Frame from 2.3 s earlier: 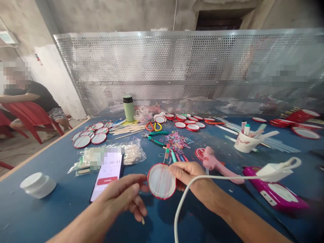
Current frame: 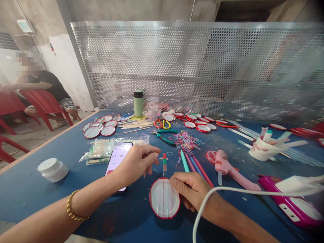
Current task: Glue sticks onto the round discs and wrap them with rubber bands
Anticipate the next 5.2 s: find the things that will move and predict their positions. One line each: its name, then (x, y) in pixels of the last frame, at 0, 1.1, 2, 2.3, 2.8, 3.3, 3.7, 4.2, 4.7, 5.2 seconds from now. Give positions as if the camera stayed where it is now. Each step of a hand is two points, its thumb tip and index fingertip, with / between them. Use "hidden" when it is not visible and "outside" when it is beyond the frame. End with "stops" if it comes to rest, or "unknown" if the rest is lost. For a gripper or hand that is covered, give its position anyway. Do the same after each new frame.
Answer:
red-rimmed white disc with stick: (165, 198) (165, 170) (169, 164) (171, 164) (170, 164) (170, 167) stops
small wooden stick: (160, 159) (143, 196) (151, 204) (155, 209) (150, 211) (149, 215) (153, 218) (157, 217) (158, 219) (159, 219)
left hand: (158, 154)/(161, 154) (160, 164)/(154, 177) (166, 171)/(163, 178) (172, 178)/(168, 180) (170, 177)/(165, 182) (170, 180)/(165, 187) (172, 182)/(166, 189) (173, 182)/(166, 188) (174, 183)/(169, 189) (174, 183)/(170, 189)
right hand: (168, 179)/(180, 197) (174, 165)/(179, 185) (179, 160)/(177, 179) (181, 160)/(178, 177) (176, 167)/(176, 179) (175, 169)/(176, 180) (175, 170)/(175, 181) (175, 170)/(176, 180) (174, 172)/(176, 179) (174, 172)/(177, 179)

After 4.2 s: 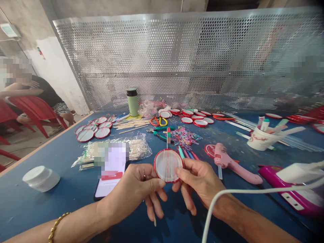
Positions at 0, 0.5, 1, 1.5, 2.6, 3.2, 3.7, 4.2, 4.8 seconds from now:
red-rimmed white disc with stick: (169, 165) (168, 166) (168, 166) (169, 165) (163, 177) (162, 179) (162, 178) (163, 175) (160, 176)
small wooden stick: (155, 221) (156, 222) (157, 223) (156, 223) (136, 199) (143, 200) (143, 199) (148, 206) (145, 201)
left hand: (171, 181)/(165, 188) (172, 182)/(168, 188) (172, 182)/(169, 188) (171, 182)/(168, 188) (151, 166)/(155, 163) (150, 168)/(152, 168) (152, 168)/(153, 169) (159, 167)/(155, 179) (155, 167)/(150, 175)
right hand: (172, 167)/(175, 178) (172, 170)/(175, 177) (172, 170)/(176, 177) (173, 170)/(177, 178) (166, 178)/(171, 189) (166, 179)/(173, 189) (167, 180)/(172, 189) (166, 174)/(171, 185) (175, 162)/(172, 154)

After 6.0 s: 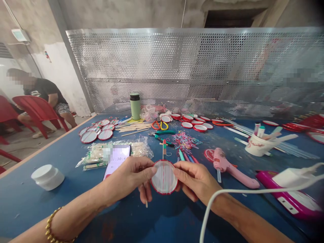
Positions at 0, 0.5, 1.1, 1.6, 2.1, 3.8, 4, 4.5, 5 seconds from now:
red-rimmed white disc with stick: (165, 178) (165, 176) (164, 171) (163, 168) (163, 169) (162, 167) (163, 168) (129, 161) (108, 125)
small wooden stick: (147, 204) (131, 206) (131, 202) (131, 198) (130, 197) hidden hidden hidden hidden
left hand: (159, 168)/(159, 178) (160, 169)/(154, 180) (156, 166)/(152, 175) (154, 165)/(148, 173) (154, 165)/(148, 174) (154, 160)/(146, 172) (154, 161)/(147, 173) (129, 156)/(122, 163) (107, 125)/(109, 129)
right hand: (171, 167)/(168, 176) (173, 167)/(172, 178) (177, 161)/(177, 179) (175, 163)/(177, 181) (173, 166)/(173, 177) (173, 168)/(171, 159) (173, 168)/(170, 159) (174, 170)/(170, 162) (174, 171)/(170, 163)

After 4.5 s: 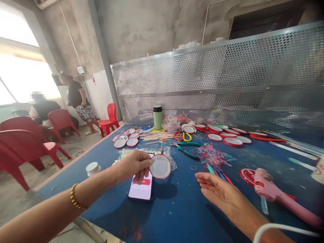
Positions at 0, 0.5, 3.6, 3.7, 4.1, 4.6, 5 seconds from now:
red-rimmed white disc with stick: (160, 167) (140, 135) hidden hidden (117, 148) stops
left hand: (155, 164)/(148, 170) (135, 134)/(136, 138) (151, 136)/(153, 136) (155, 138)/(158, 139) (177, 141)/(175, 144) (196, 140)/(190, 141) unknown
right hand: (201, 186)/(195, 177) (200, 187)/(196, 179) (196, 201)/(215, 215) (198, 199)/(206, 210) (200, 212)/(190, 206) (199, 216)/(188, 212) (198, 209)/(195, 212)

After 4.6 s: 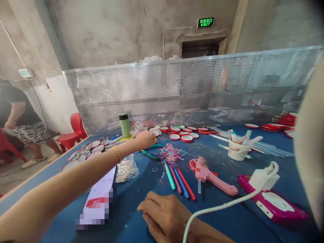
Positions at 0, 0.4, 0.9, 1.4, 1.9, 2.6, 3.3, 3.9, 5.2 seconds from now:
red-rimmed white disc: (175, 137) (171, 139) (166, 143) (159, 147) (141, 151) (145, 174) (149, 192) (148, 195) (151, 216)
light blue rubber band: (154, 169) (154, 169) (154, 169) (154, 169) (154, 169) hidden hidden (147, 171) hidden
right hand: (147, 213)/(140, 213) (150, 207)/(148, 211) (161, 186)/(154, 183) (157, 155)/(161, 158) (150, 155)/(153, 160) (155, 161)/(154, 163) (137, 174)/(141, 173) (149, 170)/(148, 172) (145, 172)/(142, 176)

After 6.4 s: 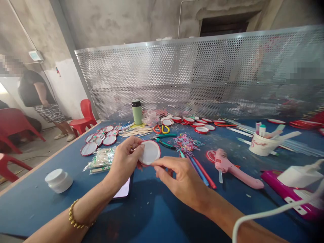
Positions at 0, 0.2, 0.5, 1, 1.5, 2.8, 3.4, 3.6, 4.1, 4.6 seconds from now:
red-rimmed white disc: (149, 153) (150, 151) (148, 148) (149, 151) (150, 153) (157, 162) (158, 163) (158, 164) (160, 170) (161, 170)
left hand: (147, 146)/(144, 146) (147, 144)/(143, 145) (146, 143)/(141, 144) (146, 143)/(142, 145) (145, 146)/(144, 147) (153, 149)/(156, 148) (153, 156)/(151, 160) (154, 159)/(150, 162) (155, 167)/(151, 168) (156, 167)/(153, 169)
right hand: (157, 168)/(149, 170) (152, 173)/(145, 174) (150, 168)/(148, 168) (149, 167)/(146, 168) (148, 168)/(147, 170) (159, 155)/(155, 160) (159, 155)/(156, 161) (159, 154)/(158, 160) (183, 145)/(180, 148) (181, 152)/(179, 156)

